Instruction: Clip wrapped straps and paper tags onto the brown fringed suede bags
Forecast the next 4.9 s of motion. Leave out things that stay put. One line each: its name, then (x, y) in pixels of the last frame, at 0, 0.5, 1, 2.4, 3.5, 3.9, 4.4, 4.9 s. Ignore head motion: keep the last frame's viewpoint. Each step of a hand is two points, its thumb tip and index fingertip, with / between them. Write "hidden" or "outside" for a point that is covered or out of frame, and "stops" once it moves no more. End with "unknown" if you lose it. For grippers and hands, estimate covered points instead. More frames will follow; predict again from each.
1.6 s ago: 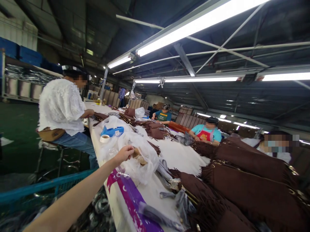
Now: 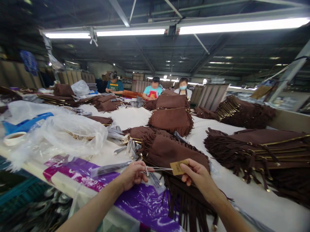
brown paper tag with white string: (178, 168) (184, 170) hidden hidden (212, 218) (216, 219) (225, 214) (226, 190)
brown fringed suede bag: (177, 156) (177, 156) (177, 156) (177, 156) (181, 152) (182, 154) (179, 151) (177, 149)
left hand: (148, 169)/(144, 169) (149, 175)/(147, 171) (151, 171)/(155, 172) (139, 162)/(144, 162) (207, 193)/(209, 200) (220, 190)/(218, 193) (207, 158)/(204, 158) (203, 158)/(201, 155)
right hand: (179, 164)/(179, 169) (186, 168)/(184, 172) (160, 173)/(156, 162) (151, 163)/(153, 169) (237, 200)/(234, 210) (238, 205)/(239, 217) (221, 172)/(220, 179) (213, 163)/(212, 167)

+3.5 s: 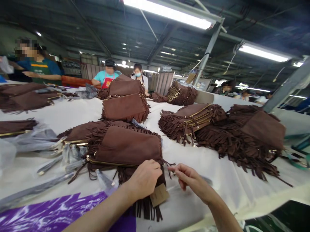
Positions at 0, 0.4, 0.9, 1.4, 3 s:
brown paper tag with white string: (159, 195) (163, 193) (168, 185) (169, 164) hidden
brown fringed suede bag: (127, 146) (130, 147) (125, 146) (123, 145) (134, 133)
left hand: (156, 174)/(158, 178) (167, 164)/(166, 167) (156, 141)/(154, 141) (153, 141)/(152, 139) (159, 141)/(156, 141)
right hand: (175, 171)/(174, 177) (176, 173)/(178, 181) (166, 150)/(166, 155) (160, 143)/(160, 148) (158, 146)/(155, 145)

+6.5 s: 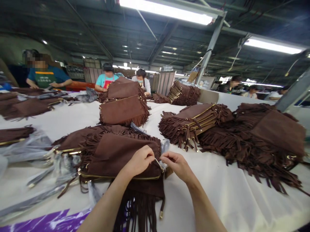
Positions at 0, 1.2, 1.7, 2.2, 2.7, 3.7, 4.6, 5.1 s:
brown paper tag with white string: hidden hidden (168, 179) (164, 161) (162, 161) hidden hidden hidden
left hand: (153, 159)/(154, 163) (157, 160)/(156, 161) (152, 152)/(149, 152) (165, 167)/(168, 161) (162, 163)/(160, 160) unknown
right hand: (160, 157)/(161, 161) (162, 154)/(162, 159) (165, 175)/(167, 171) (163, 160)/(163, 153) (168, 151)/(163, 155) unknown

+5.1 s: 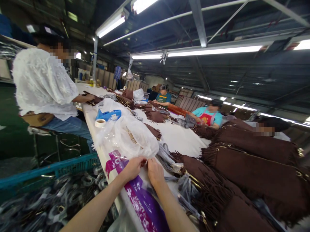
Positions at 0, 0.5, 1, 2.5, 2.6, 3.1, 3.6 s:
brown fringed suede bag: (232, 209) (232, 209) (232, 209) (232, 209) (232, 209) outside outside
left hand: (141, 166)/(149, 164) (144, 166)/(148, 166) (141, 164)/(147, 163) outside unknown
right hand: (151, 164)/(147, 164) (173, 190)/(170, 195) (186, 207)/(183, 212) outside unknown

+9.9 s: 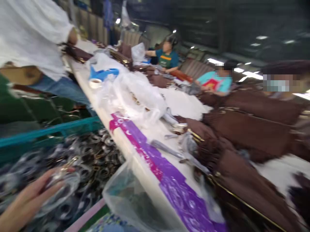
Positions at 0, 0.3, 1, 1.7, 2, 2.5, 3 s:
brown fringed suede bag: hidden (258, 189) outside (308, 211) outside outside outside
coiled plastic-wrapped strap with gold clasps: hidden (213, 199) outside (290, 220) (291, 225) outside (289, 231)

